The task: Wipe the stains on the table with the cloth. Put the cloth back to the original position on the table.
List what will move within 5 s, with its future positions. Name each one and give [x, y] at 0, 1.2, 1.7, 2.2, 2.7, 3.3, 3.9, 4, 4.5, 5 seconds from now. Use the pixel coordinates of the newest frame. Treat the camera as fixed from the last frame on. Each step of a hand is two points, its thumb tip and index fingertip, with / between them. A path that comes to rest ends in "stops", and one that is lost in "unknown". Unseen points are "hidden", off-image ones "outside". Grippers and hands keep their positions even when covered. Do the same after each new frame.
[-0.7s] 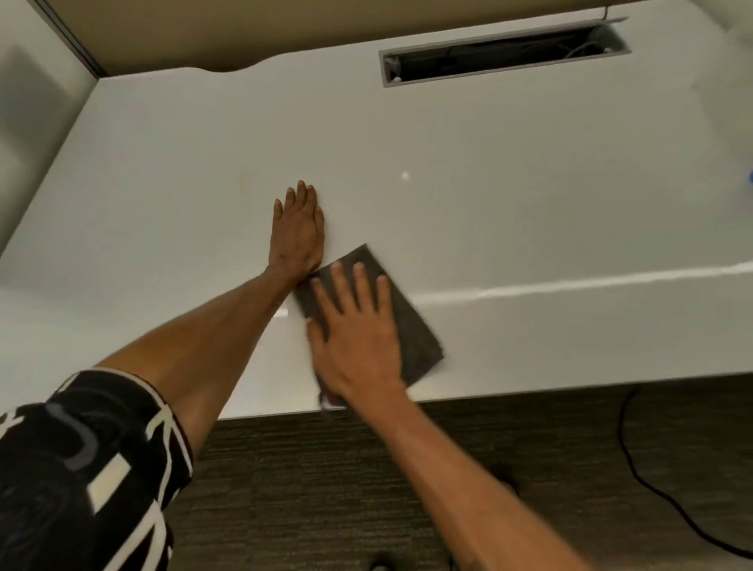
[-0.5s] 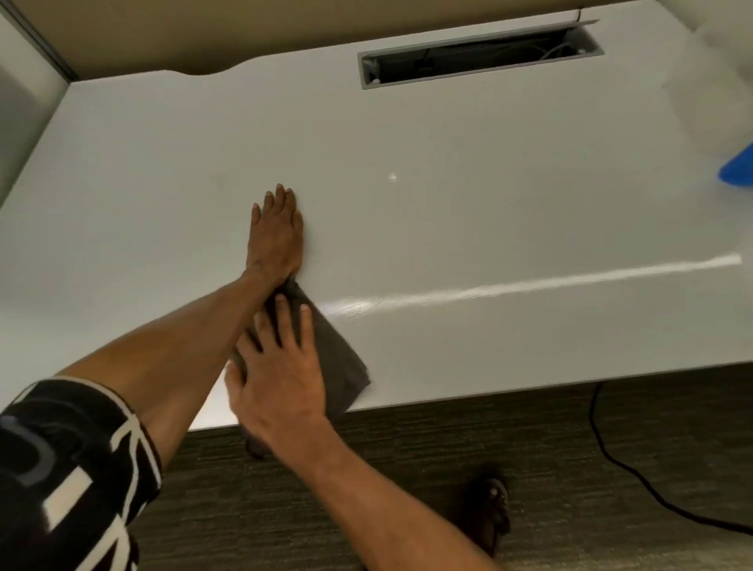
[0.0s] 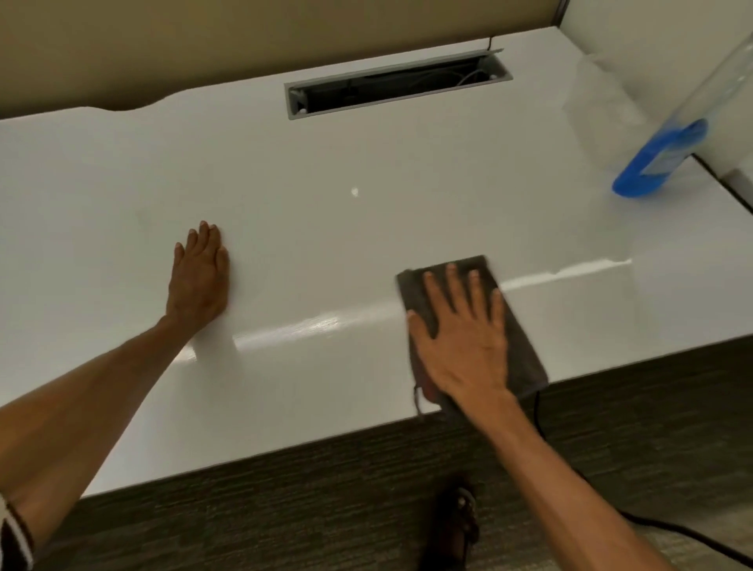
gray cleaning cloth: [471, 337] [366, 281] [356, 106] outside outside outside [326, 21] [333, 28] outside outside
left hand: [219, 252]/[210, 228] [258, 236]/[249, 224] [226, 47]/[323, 90] outside outside outside outside/[285, 15] outside/[290, 22] outside outside
right hand: [416, 313]/[436, 274] [375, 236]/[350, 241] [418, 10]/[320, 58] outside outside outside outside outside/[379, 6] outside outside

